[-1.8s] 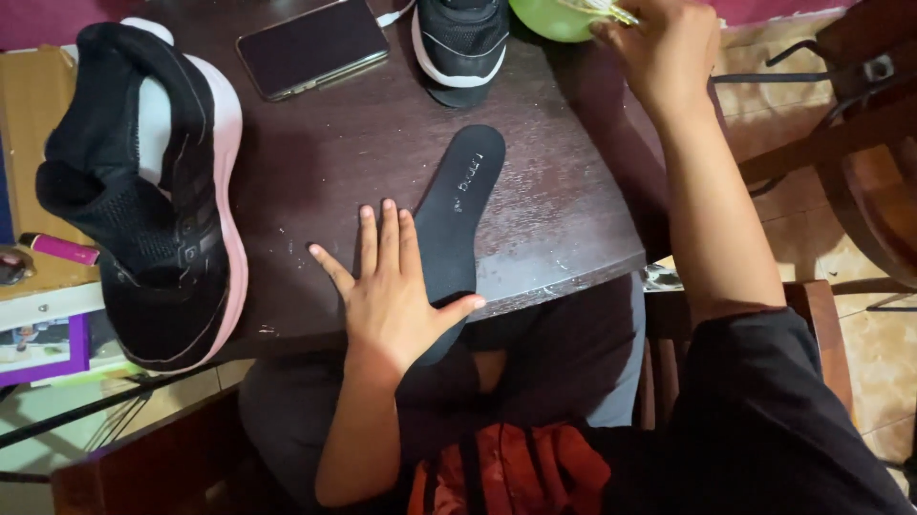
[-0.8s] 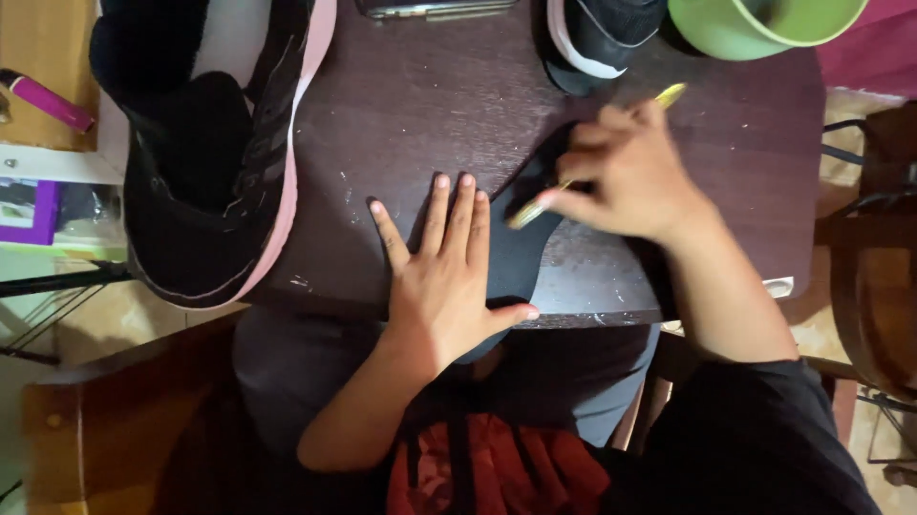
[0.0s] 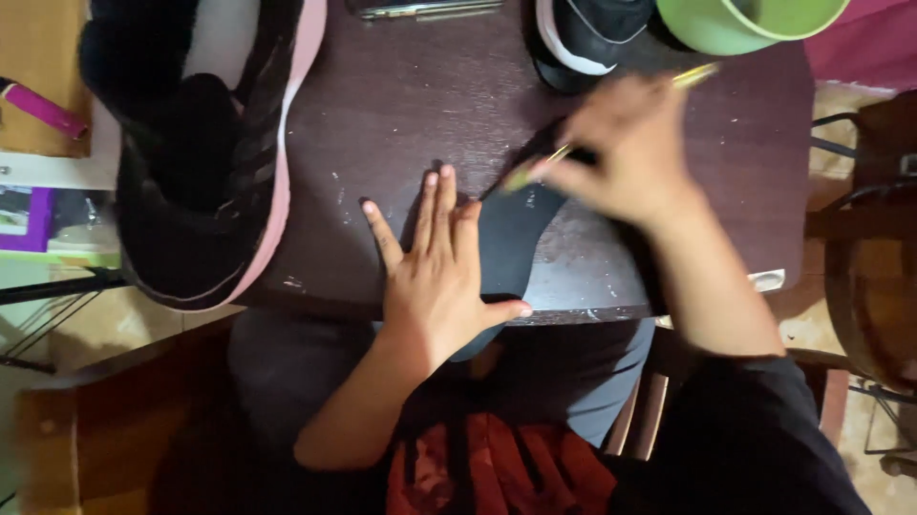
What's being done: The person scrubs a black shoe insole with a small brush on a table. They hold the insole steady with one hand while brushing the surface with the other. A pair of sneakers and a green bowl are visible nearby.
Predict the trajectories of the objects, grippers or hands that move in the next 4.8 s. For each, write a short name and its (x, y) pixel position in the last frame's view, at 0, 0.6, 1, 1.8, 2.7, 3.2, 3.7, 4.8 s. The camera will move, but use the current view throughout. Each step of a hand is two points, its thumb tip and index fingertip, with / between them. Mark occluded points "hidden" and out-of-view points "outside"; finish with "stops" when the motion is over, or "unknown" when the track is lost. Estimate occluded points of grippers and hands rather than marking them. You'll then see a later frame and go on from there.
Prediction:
yellow toothbrush: (609, 126) (594, 132) (571, 156) (633, 124) (658, 109) (691, 104) (637, 136) (596, 169)
left hand: (526, 314)/(466, 201) (527, 314)/(467, 210) (527, 313)/(466, 213) (528, 309)/(467, 209) (530, 330)/(521, 224) stops
right hand: (523, 180)/(565, 152) (519, 176)/(556, 151) (506, 222)/(536, 187) (568, 189)/(593, 163) (577, 116)/(609, 122) (608, 124)/(638, 117) (569, 160)/(598, 147) (561, 234)/(578, 204)

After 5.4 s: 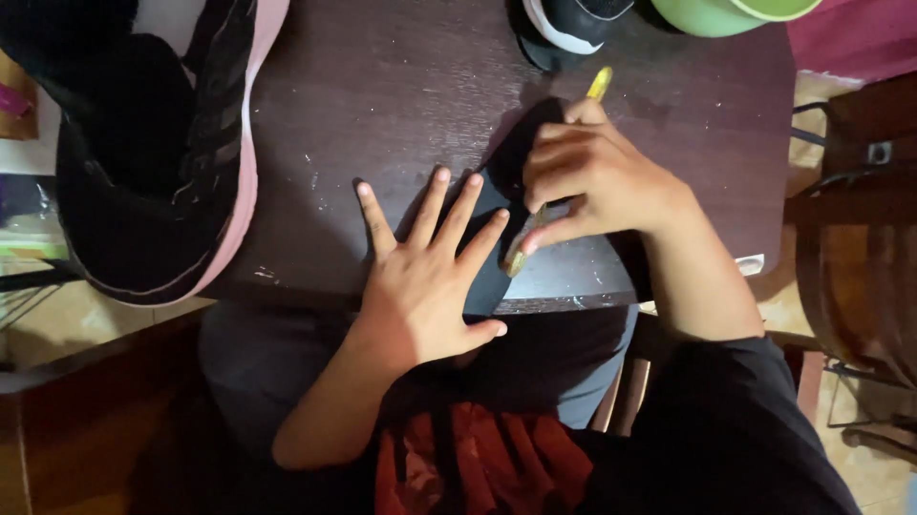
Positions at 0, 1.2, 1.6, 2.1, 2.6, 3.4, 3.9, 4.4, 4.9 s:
black shoe insole: (502, 212) (498, 192) (498, 200) (510, 188) (516, 188) (533, 188) (541, 192) (535, 196) (533, 203)
yellow toothbrush: (559, 172) (562, 169) (572, 155) (562, 162) (530, 192) (545, 136) (530, 141) (539, 165) (557, 139)
left hand: (502, 329)/(504, 213) (511, 307)/(498, 205) (482, 345)/(481, 221) (480, 286)/(465, 193) (477, 286)/(452, 166) (435, 360)/(397, 319) (544, 367)/(506, 294) (478, 258)/(438, 194) (481, 263)/(422, 172)
right hand: (533, 240)/(548, 205) (530, 247)/(546, 214) (520, 232)/(542, 197) (518, 227)/(535, 195) (487, 255)/(507, 218) (499, 148)/(527, 149) (498, 149)/(521, 151) (486, 206)/(509, 183) (490, 171)/(521, 163)

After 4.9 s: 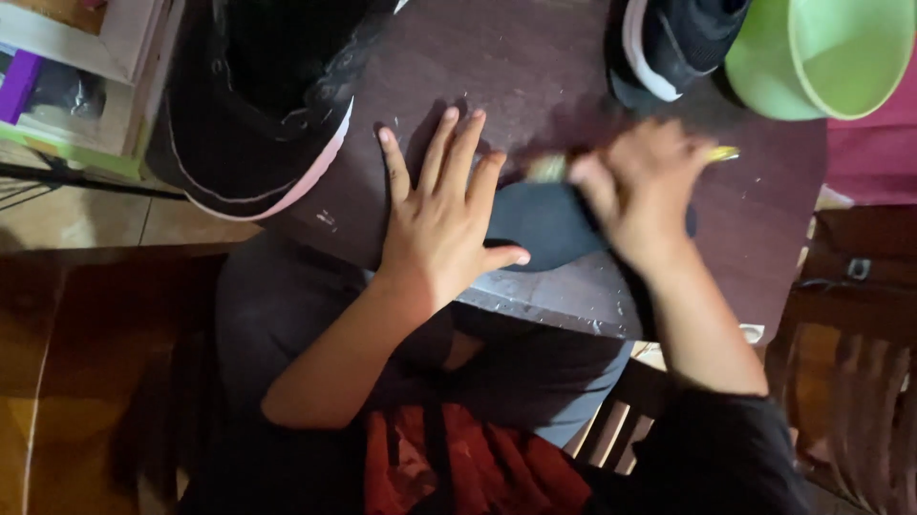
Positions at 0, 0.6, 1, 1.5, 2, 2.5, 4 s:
black shoe insole: (585, 217) (588, 218) (592, 220) (589, 224) (587, 222) (573, 213) (622, 165)
yellow toothbrush: (630, 162) outside outside (598, 166) (570, 193) (615, 177) (627, 193)
left hand: (520, 261)/(496, 160) (495, 292)/(515, 196) (484, 271)/(499, 189) (500, 275)/(505, 182) (503, 271)/(503, 184) (502, 266)/(505, 179) (536, 271)/(538, 184)
right hand: (559, 175)/(586, 176) outside/(908, 15) outside (552, 192)/(569, 186) (524, 218)/(545, 209) (562, 222)/(573, 212) (581, 254)/(607, 226)

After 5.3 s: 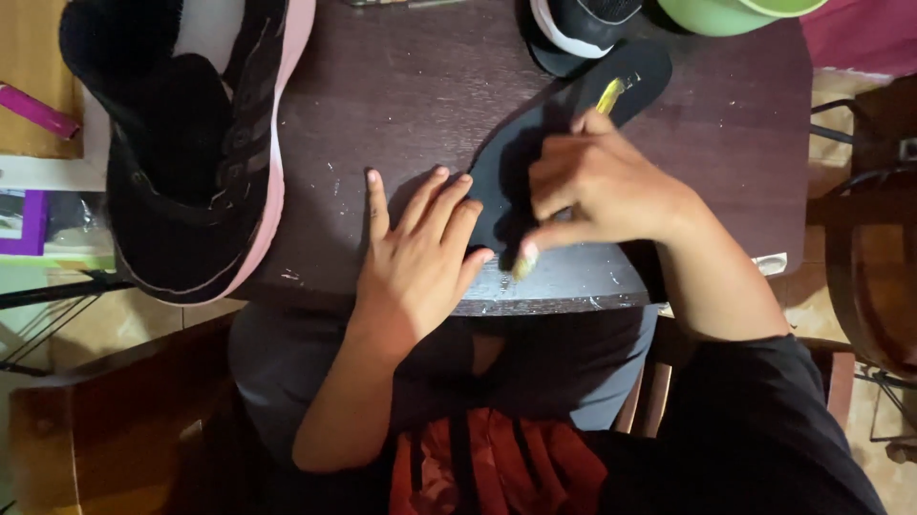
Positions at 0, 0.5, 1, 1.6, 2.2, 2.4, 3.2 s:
yellow toothbrush: (567, 179) (592, 134) (592, 135) (578, 154) (580, 170) (642, 125) (611, 128)
left hand: (487, 254)/(476, 210) (490, 251)/(483, 237) (500, 255)/(486, 247) (507, 258)/(479, 174) (501, 257)/(477, 178) (498, 254)/(479, 176) (497, 254)/(480, 162)
right hand: (525, 242)/(550, 215) (528, 173)/(572, 170) (532, 175)/(561, 167) (523, 214)/(551, 187) (540, 232)/(559, 195) (552, 205)/(596, 176) (530, 197)/(566, 173)

